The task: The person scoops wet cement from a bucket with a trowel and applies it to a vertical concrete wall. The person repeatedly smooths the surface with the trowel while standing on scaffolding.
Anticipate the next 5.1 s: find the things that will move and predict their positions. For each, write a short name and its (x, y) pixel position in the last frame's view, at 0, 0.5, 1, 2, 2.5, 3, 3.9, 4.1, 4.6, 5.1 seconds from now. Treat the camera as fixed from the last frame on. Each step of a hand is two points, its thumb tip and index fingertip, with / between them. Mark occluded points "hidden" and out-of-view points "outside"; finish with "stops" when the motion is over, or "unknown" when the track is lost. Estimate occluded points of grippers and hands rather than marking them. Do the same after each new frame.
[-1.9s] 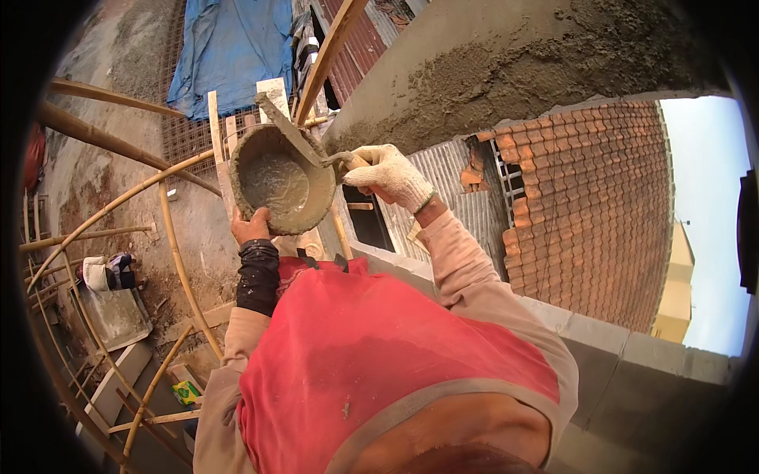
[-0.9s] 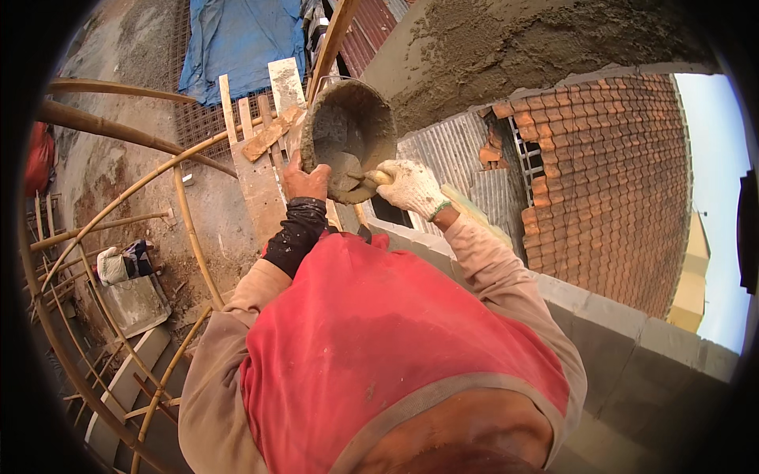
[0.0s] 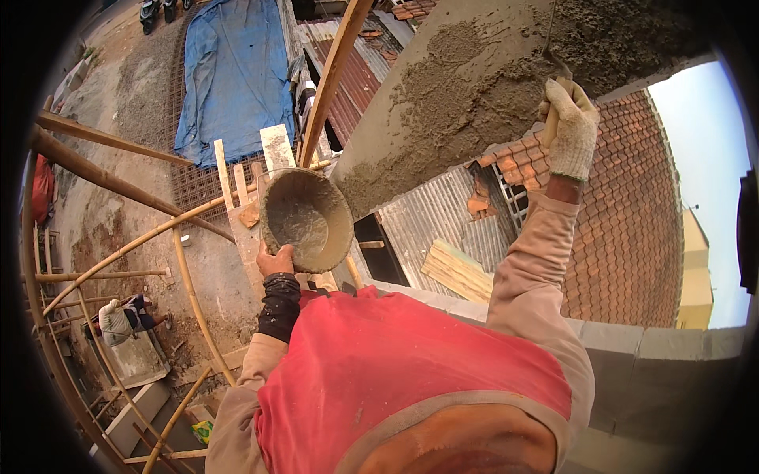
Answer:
cement-coated bucket: (306, 220) (346, 213) (323, 215) (362, 221) (331, 217) (320, 188) (371, 170) (362, 170) (336, 170) (334, 174)
wooden-handled trowel: (549, 50) (377, 219) (364, 201) (382, 243) (372, 194) (641, 76) (397, 193) (375, 197) (366, 152) (555, 78)
left hand: (288, 247)/(269, 234) (324, 241)/(301, 221) (300, 245)/(277, 226) (340, 248)/(317, 225) (306, 244)/(289, 228) (296, 212)/(278, 202) (349, 188)/(341, 167) (333, 189)/(324, 170) (309, 192)/(296, 180) (311, 191)/(297, 182)
right hand: (552, 82)/(549, 86) (394, 232)/(397, 228) (408, 228)/(405, 209) (402, 254)/(404, 248) (416, 225)/(413, 208) (639, 122)/(631, 114) (405, 213)/(409, 205) (405, 215)/(405, 206) (399, 185)/(403, 171) (563, 118)/(569, 108)

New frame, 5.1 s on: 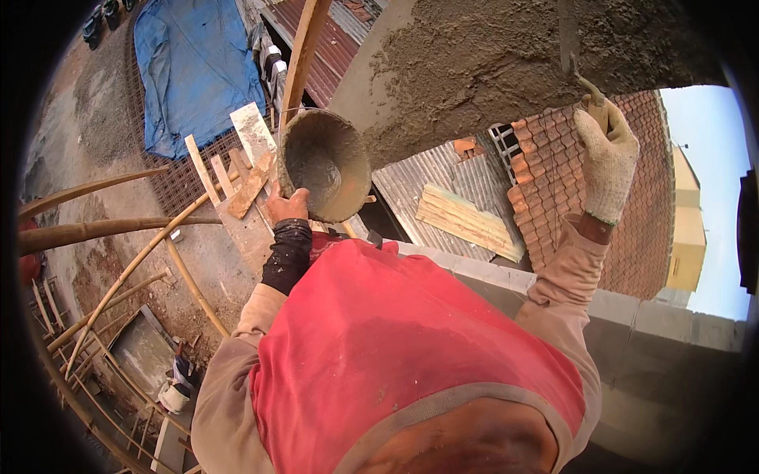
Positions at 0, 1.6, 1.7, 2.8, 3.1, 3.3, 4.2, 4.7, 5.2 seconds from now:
cement-coated bucket: (324, 166) (286, 187) (287, 188) (287, 184) (311, 169) (340, 163) (322, 175) (345, 190) (384, 213)
wooden-handled trowel: (573, 65) (362, 85) (363, 88) (416, 36) (492, 65) (396, 156) (413, 43) (583, 121) (401, 224)
left hand: (304, 192)/(286, 182) (265, 220)/(254, 205) (265, 219)/(254, 205) (269, 209)/(256, 198) (287, 193)/(271, 179) (314, 188)/(300, 170) (295, 203)/(283, 190) (330, 210)/(312, 194) (371, 228)/(361, 201)
right hand: (581, 113)/(585, 98) (389, 107)/(392, 98) (389, 109)/(392, 100) (430, 58)/(430, 58) (506, 108)/(512, 92) (421, 172)/(424, 165) (469, 107)/(439, 81) (588, 175)/(578, 151) (421, 243)/(423, 228)

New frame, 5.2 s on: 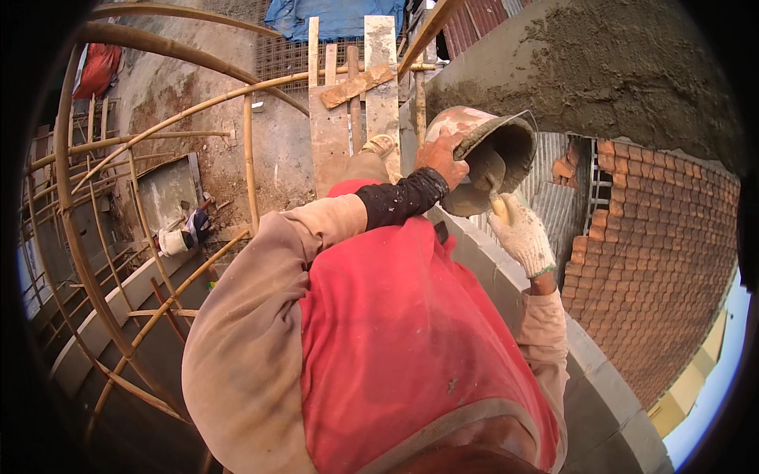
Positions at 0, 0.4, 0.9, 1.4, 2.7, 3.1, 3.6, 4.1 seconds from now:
cement-coated bucket: (480, 159) (482, 142) (479, 103) (474, 83) (460, 55) (455, 55) (465, 73) (471, 66)
wooden-handled trowel: (490, 180) (462, 182) (485, 124) (483, 94) hidden (625, 70) (448, 92) (460, 40)
left hand: (460, 164)/(464, 135) (456, 152)/(462, 119) (451, 94)/(451, 79) (449, 73)/(451, 57) (436, 26)/(452, 26) (435, 26)/(456, 26) (441, 46)/(464, 40) (452, 32)/(470, 34)
right hand: (498, 210)/(507, 198) (475, 201)/(474, 201) (494, 154)/(473, 144) (493, 128)/(464, 108) unknown

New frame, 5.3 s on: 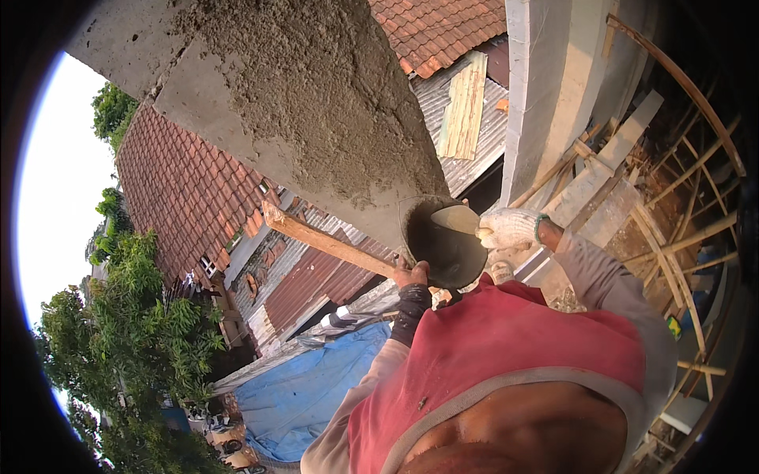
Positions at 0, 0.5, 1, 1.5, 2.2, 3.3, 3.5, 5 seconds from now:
cement-coated bucket: (444, 242) (444, 227) (437, 212) (435, 219) (440, 230) (430, 224) (428, 222) (449, 223)
wooden-handled trowel: (468, 224) (456, 244) (456, 215) hidden (467, 200) (449, 212) (450, 230) (457, 206)
left hand: (422, 266)/(415, 252) (421, 253)/(414, 241) (420, 242)/(412, 238) (415, 250)/(404, 245) (418, 252)/(412, 237) (414, 254)/(404, 246) (414, 252)/(406, 245) (421, 242)/(415, 222)
right hand: (485, 244)/(489, 239) (476, 252)/(471, 262) (477, 212)/(457, 225) outside (487, 220)/(487, 211) (479, 228)/(462, 240) (473, 231)/(457, 242) (478, 224)/(477, 216)

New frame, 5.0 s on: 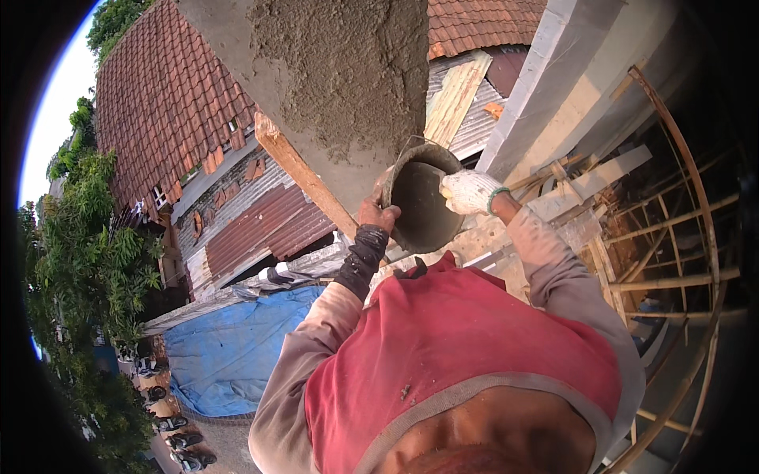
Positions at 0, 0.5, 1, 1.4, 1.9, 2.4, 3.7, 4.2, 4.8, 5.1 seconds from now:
cement-coated bucket: (422, 198) (414, 189) (417, 181) (416, 175) (410, 185) (413, 191) (422, 189) (428, 184) (418, 186) (420, 179)
wooden-handled trowel: (436, 182) (431, 213) (448, 190) (424, 198) (429, 192) hidden (454, 186) (460, 180) (452, 193) (448, 188)
left hand: (390, 210)/(389, 189) (385, 203)/(379, 183) (391, 202)/(384, 181) (385, 204)/(380, 185) (386, 210)/(377, 198) (388, 212)/(380, 204) (396, 198)/(385, 179) (399, 205)/(386, 181) (387, 211)/(381, 199) (387, 206)/(372, 196)
right hand: (454, 206)/(454, 198) (454, 216)/(453, 209) (456, 205)/(461, 206) (449, 215)/(433, 223) (455, 189)/(426, 194) unknown

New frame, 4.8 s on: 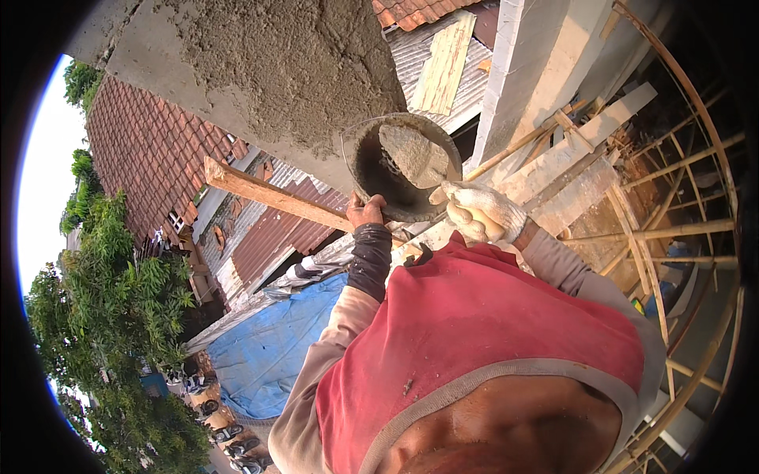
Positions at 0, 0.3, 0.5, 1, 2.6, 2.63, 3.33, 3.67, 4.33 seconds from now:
cement-coated bucket: (406, 167) (410, 158) (408, 160) (405, 170) (410, 162) (414, 161) (394, 172) (407, 152) (404, 148)
wooden-handled trowel: (432, 173) (426, 169) outside hidden hidden hidden (415, 153) (407, 161) (421, 173)
left hand: (378, 199)/(370, 187) (381, 192)/(366, 183) (388, 187)/(374, 176) (385, 198)/(375, 190) (387, 188)/(376, 186) (389, 186)/(379, 185) (377, 196)/(367, 190) (386, 175)/(370, 164) (381, 179)/(369, 175)
right hand: (455, 192)/(437, 203) (445, 174)/(420, 186) (471, 36)/(409, 27) unknown

